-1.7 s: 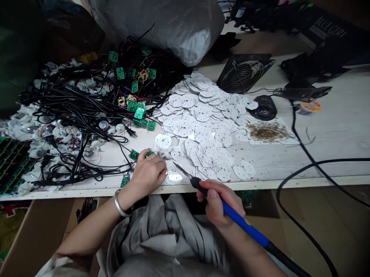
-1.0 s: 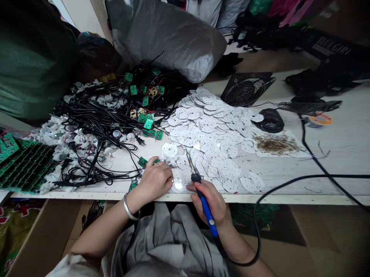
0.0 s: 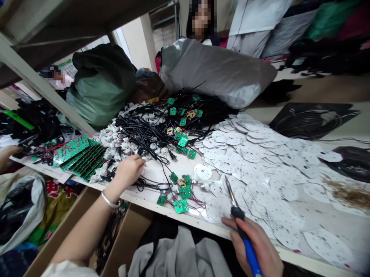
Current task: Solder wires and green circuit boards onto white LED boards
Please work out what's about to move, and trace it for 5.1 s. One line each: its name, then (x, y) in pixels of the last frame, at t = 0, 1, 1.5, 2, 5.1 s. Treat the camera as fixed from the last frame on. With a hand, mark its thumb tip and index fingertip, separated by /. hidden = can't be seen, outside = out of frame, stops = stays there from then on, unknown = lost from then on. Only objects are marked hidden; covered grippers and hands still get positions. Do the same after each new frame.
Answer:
blue soldering iron: (244, 237) (246, 244) (249, 243) outside hidden
left hand: (143, 163)/(146, 165) (187, 169)/(185, 166) (213, 205)/(211, 208) (208, 202)/(207, 206) (202, 200)/(203, 204)
right hand: (231, 228)/(234, 217) (232, 230)/(236, 218) (235, 230)/(237, 218) (264, 252)/(256, 238) unknown

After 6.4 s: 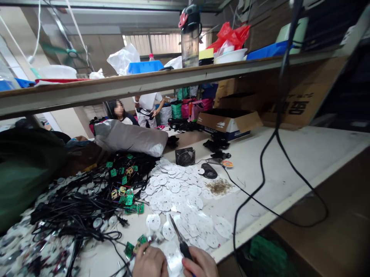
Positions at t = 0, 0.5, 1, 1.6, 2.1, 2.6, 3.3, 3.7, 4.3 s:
blue soldering iron: (185, 251) (197, 261) (250, 206) (244, 201) (241, 201) (246, 205) (223, 276) (218, 276) (218, 273)
left hand: (158, 258)/(163, 262) (159, 256)/(164, 262) (161, 258)/(163, 260) (164, 270)/(166, 264) unknown
right hand: (193, 266)/(187, 260) (198, 262)/(190, 256) (242, 192)/(239, 196) (232, 190)/(231, 191) (230, 190)/(229, 190) (234, 193)/(232, 194) (203, 261)/(198, 260) (200, 263)/(195, 265) (199, 260)/(195, 265)

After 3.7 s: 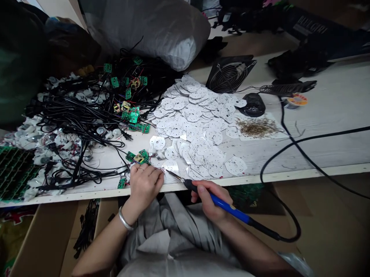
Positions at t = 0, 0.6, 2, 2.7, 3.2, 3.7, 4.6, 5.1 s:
blue soldering iron: (213, 199) (214, 196) (241, 183) (233, 176) (197, 180) (179, 181) (191, 179) (193, 180)
left hand: (162, 171)/(161, 173) (163, 170)/(164, 173) (163, 171)/(165, 174) (162, 174)/(165, 173) (153, 181)/(153, 179) (145, 177)/(146, 176) (119, 123)/(121, 123) (133, 159)/(141, 156)
right hand: (197, 185)/(192, 184) (197, 183)/(191, 183) (224, 172)/(225, 165) (214, 175)/(219, 163) (185, 177)/(183, 166) (173, 177)/(166, 170) (180, 176)/(179, 167) (183, 174)/(178, 169)

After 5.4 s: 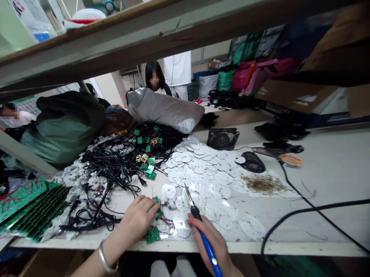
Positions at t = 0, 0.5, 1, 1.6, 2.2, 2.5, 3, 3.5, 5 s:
blue soldering iron: (202, 235) (205, 237) (204, 240) (203, 238) (215, 248) (225, 256) (219, 258) hidden (212, 264)
green circuit board with wires: (153, 235) (153, 235) (153, 235) (153, 235) (157, 210) stops
left hand: (157, 211)/(160, 206) (148, 220)/(154, 224) (161, 201)/(162, 191) (163, 209)/(169, 206) (173, 222)/(174, 222) (173, 223)/(174, 224) stops
right hand: (195, 228)/(190, 220) (197, 230)/(191, 222) (197, 230)/(191, 223) (197, 230)/(190, 222) (208, 248)/(200, 222) (212, 244)/(203, 237) (206, 244)/(197, 241) unknown

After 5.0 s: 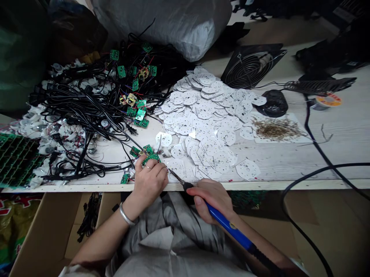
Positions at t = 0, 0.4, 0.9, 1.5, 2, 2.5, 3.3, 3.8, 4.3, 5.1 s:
blue soldering iron: (212, 210) (213, 213) (222, 209) (265, 207) (336, 176) (362, 181) (365, 185) (227, 203) (218, 196) (225, 197)
green circuit board with wires: (152, 158) (152, 159) (152, 159) (151, 180) hidden hidden hidden hidden hidden hidden
left hand: (166, 169)/(167, 172) (166, 169)/(167, 172) (165, 169)/(167, 172) (159, 143)/(159, 139) (168, 157)/(167, 153) (170, 160)/(169, 157) (169, 162)/(171, 160) (168, 167)/(169, 169) stops
right hand: (198, 196)/(189, 194) (200, 198)/(189, 195) (208, 195)/(199, 186) (249, 188)/(239, 179) (340, 156)/(322, 151) (368, 162)/(348, 157) outside/(353, 158) (212, 189)/(202, 186) (202, 182)/(192, 182) (209, 184)/(200, 180)

